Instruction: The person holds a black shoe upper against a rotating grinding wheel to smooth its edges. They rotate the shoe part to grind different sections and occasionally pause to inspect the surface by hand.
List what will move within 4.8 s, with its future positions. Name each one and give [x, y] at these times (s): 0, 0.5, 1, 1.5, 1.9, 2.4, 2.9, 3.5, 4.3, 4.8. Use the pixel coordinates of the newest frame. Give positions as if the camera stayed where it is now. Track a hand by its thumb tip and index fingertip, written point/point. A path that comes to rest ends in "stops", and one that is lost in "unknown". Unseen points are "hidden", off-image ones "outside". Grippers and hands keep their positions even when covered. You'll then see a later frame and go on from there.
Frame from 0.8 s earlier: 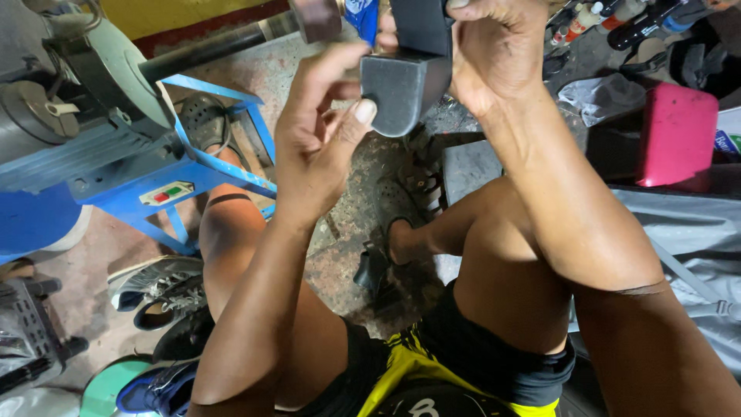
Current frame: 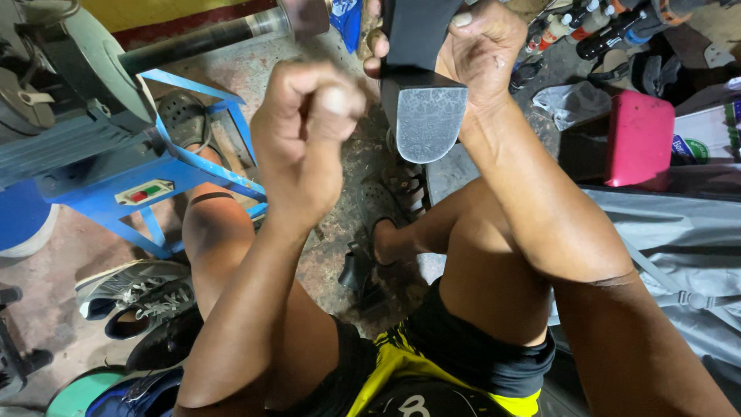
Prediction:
black block-heeled shoe: [424, 76] [419, 75] [397, 77] [379, 129] [379, 181] [357, 144] [345, 119] stops
left hand: [331, 87]/[335, 94] [423, 163]/[378, 77] [413, 130]/[355, 61] [333, 100]/[307, 48] [345, 111]/[340, 91] [308, 86]/[309, 87] [283, 70]/[303, 82] [280, 62]/[295, 71] [283, 57]/[296, 64] [289, 58]/[298, 67]
right hand: [466, 17]/[393, 8] [461, 13]/[399, 13] [458, 25]/[411, 10] [395, 269]/[372, 233] [363, 163]/[350, 128] [343, 118]/[351, 86] [324, 91]/[308, 72] [324, 85]/[319, 77] [322, 82]/[318, 70] [324, 85]/[316, 67]

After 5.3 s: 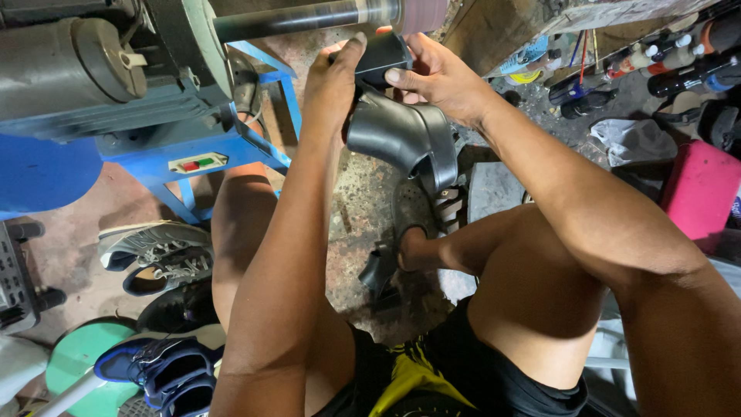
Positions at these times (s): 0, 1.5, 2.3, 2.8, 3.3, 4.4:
black block-heeled shoe: [397, 114] [377, 90] [365, 77] [361, 71] [362, 65] [369, 63]
left hand: [355, 37]/[363, 45] [361, 74]/[337, 71] [346, 62]/[315, 59] [322, 44]/[347, 69] [323, 39]/[346, 60] [332, 40]/[347, 62]
right hand: [390, 77]/[386, 44] [405, 114]/[390, 65] [401, 87]/[381, 58] [383, 74]/[370, 43] [381, 64]/[371, 68] [393, 69]/[388, 53]

